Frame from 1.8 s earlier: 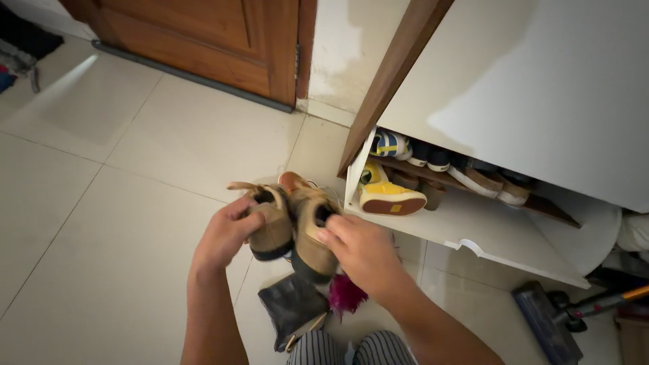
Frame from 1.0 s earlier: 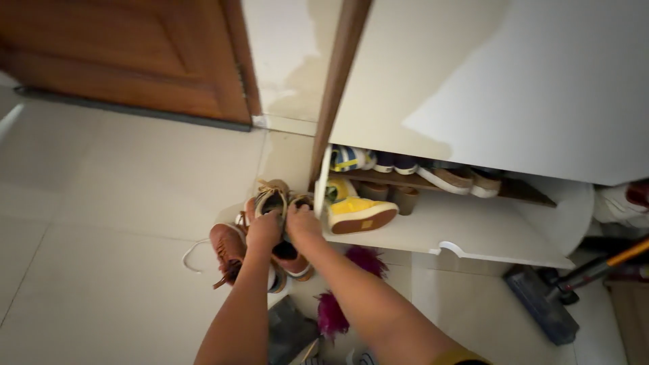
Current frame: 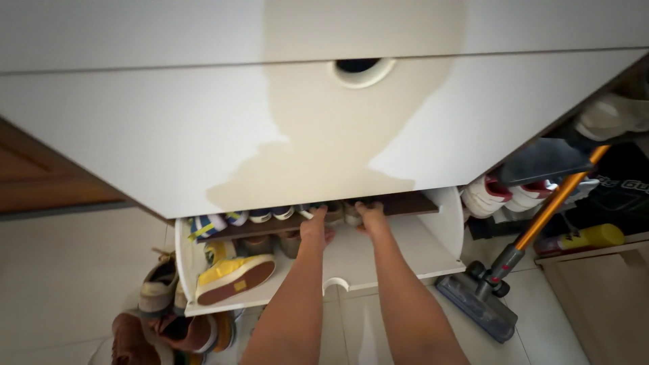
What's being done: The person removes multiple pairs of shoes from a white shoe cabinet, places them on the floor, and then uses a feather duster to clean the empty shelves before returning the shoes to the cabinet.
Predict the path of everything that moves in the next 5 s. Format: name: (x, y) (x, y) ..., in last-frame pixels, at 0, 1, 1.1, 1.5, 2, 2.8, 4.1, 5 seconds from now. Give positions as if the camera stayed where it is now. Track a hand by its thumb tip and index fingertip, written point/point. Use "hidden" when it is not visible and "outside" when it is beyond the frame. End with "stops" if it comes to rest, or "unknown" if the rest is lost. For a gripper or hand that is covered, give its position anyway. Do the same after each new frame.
flat sandal with black straps: (319, 212) (266, 281) (224, 296) (101, 356) (139, 326) (146, 364) stops
flat sandal with black straps: (357, 212) (321, 274) (279, 283) (128, 330) (143, 301) (130, 290) stops
yellow child's sneaker: (235, 279) (235, 279) (235, 279) (235, 279) (235, 279) (252, 268) (181, 307) (149, 300)
yellow child's sneaker: (219, 251) (219, 251) (219, 251) (219, 251) (219, 251) (219, 251) (188, 357) (141, 332)
pair of navy sneakers: (271, 214) (271, 214) (271, 214) (271, 214) (271, 214) (271, 214) (271, 214) (275, 186)
left hand: (324, 206)/(325, 219) (293, 310)/(300, 306) (264, 322)/(272, 320) (147, 360)/(161, 355) (159, 328)/(174, 323) (174, 305)/(177, 303) (208, 350)/(206, 344) (199, 251)/(200, 239)
right hand: (356, 202)/(370, 203) (362, 310)/(374, 294) (332, 317)/(344, 294) (190, 328)/(206, 304) (173, 302)/(188, 285) (247, 285)/(240, 262) (215, 314)/(220, 294) (291, 200)/(286, 186)

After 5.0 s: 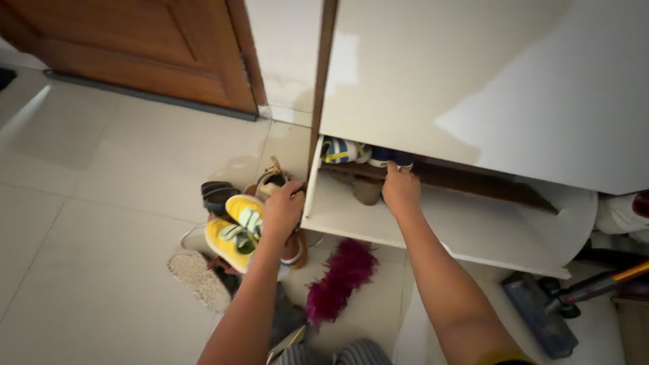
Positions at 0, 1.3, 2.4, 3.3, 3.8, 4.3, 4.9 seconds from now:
pair of navy sneakers: (391, 158) (362, 236) (214, 303) (213, 314) stops
blue and white child's sneaker: (340, 151) (314, 219) (206, 261) (189, 255) stops
blue and white child's sneaker: (362, 153) (362, 153) (362, 153) (355, 164) (211, 287) (210, 258) (121, 305)
brown strappy heeled sandal: (393, 206) (393, 206) (393, 206) (393, 206) (393, 206) (393, 206) (400, 192)
left hand: (299, 194)/(299, 182) (304, 225)/(312, 218) (223, 268)/(227, 268) (231, 252)/(229, 242) (218, 282)/(235, 277) (214, 273)/(215, 278) (305, 223)/(301, 218)
right hand: (390, 178)/(388, 163) (388, 247)/(377, 235) (232, 298)/(230, 299) (378, 191)/(379, 178) (241, 305)/(235, 294) (285, 264)/(282, 255) (398, 191)/(418, 184)

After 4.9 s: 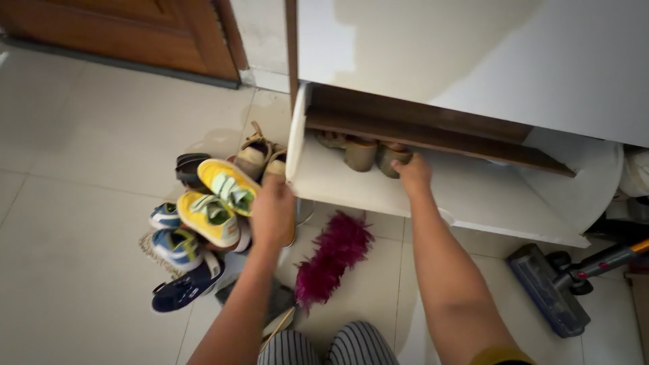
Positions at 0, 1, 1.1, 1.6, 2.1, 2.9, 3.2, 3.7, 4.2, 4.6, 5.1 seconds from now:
brown strappy heeled sandal: (355, 152) (362, 173) (361, 184) (169, 278) (132, 272) (159, 270) (162, 285) stops
brown strappy heeled sandal: (393, 159) (415, 184) (416, 197) (257, 258) (171, 244) (183, 249) stops
magenta feather duster: (334, 259) (334, 259) (334, 259) (334, 259) (334, 259) (334, 259) (339, 250) (348, 275) (370, 188) (374, 172) (505, 195)
left hand: (286, 190)/(283, 186) (378, 198)/(345, 187) (379, 208)/(342, 191) (215, 287)/(154, 280) (162, 263)/(139, 282) (201, 281)/(178, 282) (201, 286)/(184, 280) (285, 247)/(290, 255) (362, 203)/(361, 205) (333, 185)/(323, 184) (325, 199)/(325, 201)
right hand: (393, 161)/(415, 154) (397, 208)/(420, 196) (400, 223)/(429, 204) (267, 289)/(290, 241) (183, 266)/(180, 236) (305, 302)/(301, 290) (293, 294)/(296, 286) (399, 323)/(390, 295) (374, 253)/(370, 229) (358, 238)/(349, 240) (474, 268)/(483, 246)

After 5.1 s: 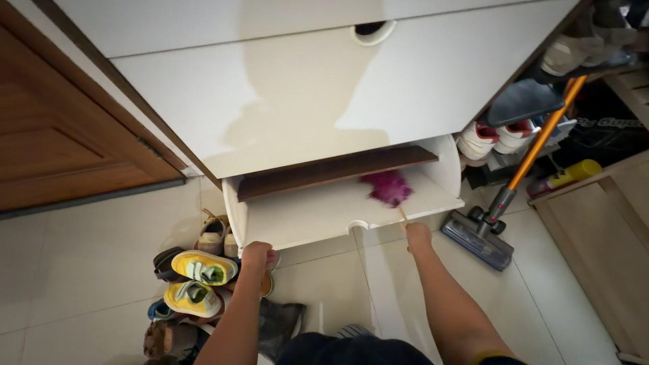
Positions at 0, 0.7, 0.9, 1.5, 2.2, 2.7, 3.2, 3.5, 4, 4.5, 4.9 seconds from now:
magenta feather duster: (387, 188) (407, 186) (264, 220) (384, 189) (322, 179) (269, 193) (415, 161) (420, 161) (268, 191) (424, 164) (411, 202)
left hand: (271, 246)/(272, 248) (285, 245)/(286, 247) (282, 243)/(282, 245) (269, 250)/(270, 251) (278, 243)/(280, 243) (302, 238)/(303, 239) (310, 243)/(310, 244) (296, 246)/(297, 247) (286, 251)/(287, 253) (277, 254)/(279, 255) (273, 256)/(275, 257)
right hand: (409, 248)/(409, 227) (414, 232)/(419, 234) (313, 267)/(318, 270) (457, 248)/(450, 248) (358, 204)/(361, 203) (328, 230)/(331, 224) (442, 186)/(449, 184) (434, 199)/(439, 177) (293, 232)/(283, 212) (431, 211)/(432, 198) (390, 252)/(389, 252)

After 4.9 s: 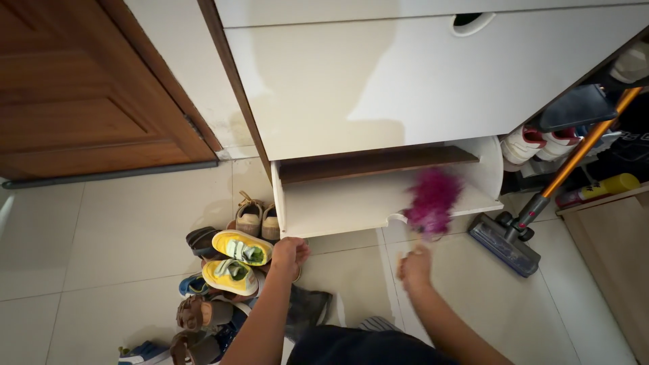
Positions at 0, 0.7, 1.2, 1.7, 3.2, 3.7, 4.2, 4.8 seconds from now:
magenta feather duster: (432, 202) (354, 187) (452, 182) (328, 202) (451, 164) (457, 194) (307, 196) (447, 186)
left hand: (300, 241)/(301, 242) (309, 249)/(309, 250) (331, 240)/(331, 242) (308, 236)/(311, 234) (313, 246)/(316, 245) (314, 249)/(316, 248) (304, 253)/(306, 251) (324, 253)/(326, 251)
right hand: (413, 246)/(411, 247) (380, 227)/(367, 204) (456, 231)/(456, 216) (351, 252)/(342, 243) (461, 203)/(457, 196) (487, 265)/(487, 252) (341, 232)/(332, 221) (476, 231)/(469, 223)

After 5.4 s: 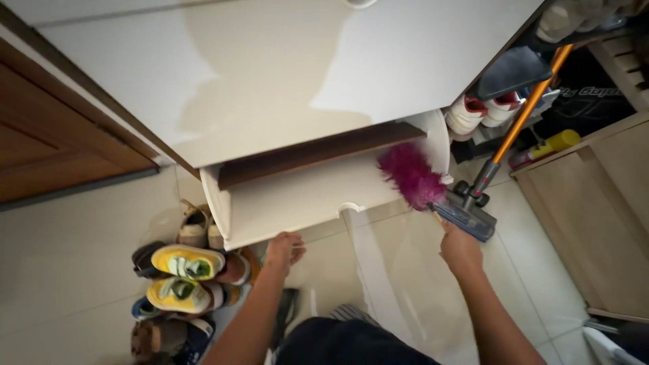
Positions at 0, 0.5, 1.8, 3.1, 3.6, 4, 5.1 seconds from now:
tan suede sneaker: (194, 227) (194, 227) (194, 227) (178, 207) (189, 244) (253, 223) (244, 194)
tan suede sneaker: (215, 235) (215, 235) (215, 235) (207, 219) (247, 245) (287, 224) (270, 188)
yellow child's sneaker: (188, 262) (188, 262) (164, 272) (119, 296) (118, 297) (134, 285) (95, 295)
yellow child's sneaker: (178, 295) (178, 295) (150, 301) (129, 319) (113, 324) (129, 313) (97, 325)
magenta feather duster: (413, 176) (450, 182) (307, 253) stops
left hand: (295, 242)/(297, 240) (287, 241)/(289, 239) (220, 277)/(222, 269) (206, 275)/(201, 267) (190, 282)/(185, 270) (189, 283)/(186, 267) (161, 294)/(149, 280)
right hand: (448, 232)/(443, 225) (443, 269)/(448, 270) (255, 258)/(246, 250) (209, 198)/(208, 190) (265, 227)/(255, 211) (285, 217)/(280, 209) (241, 223)/(239, 223)

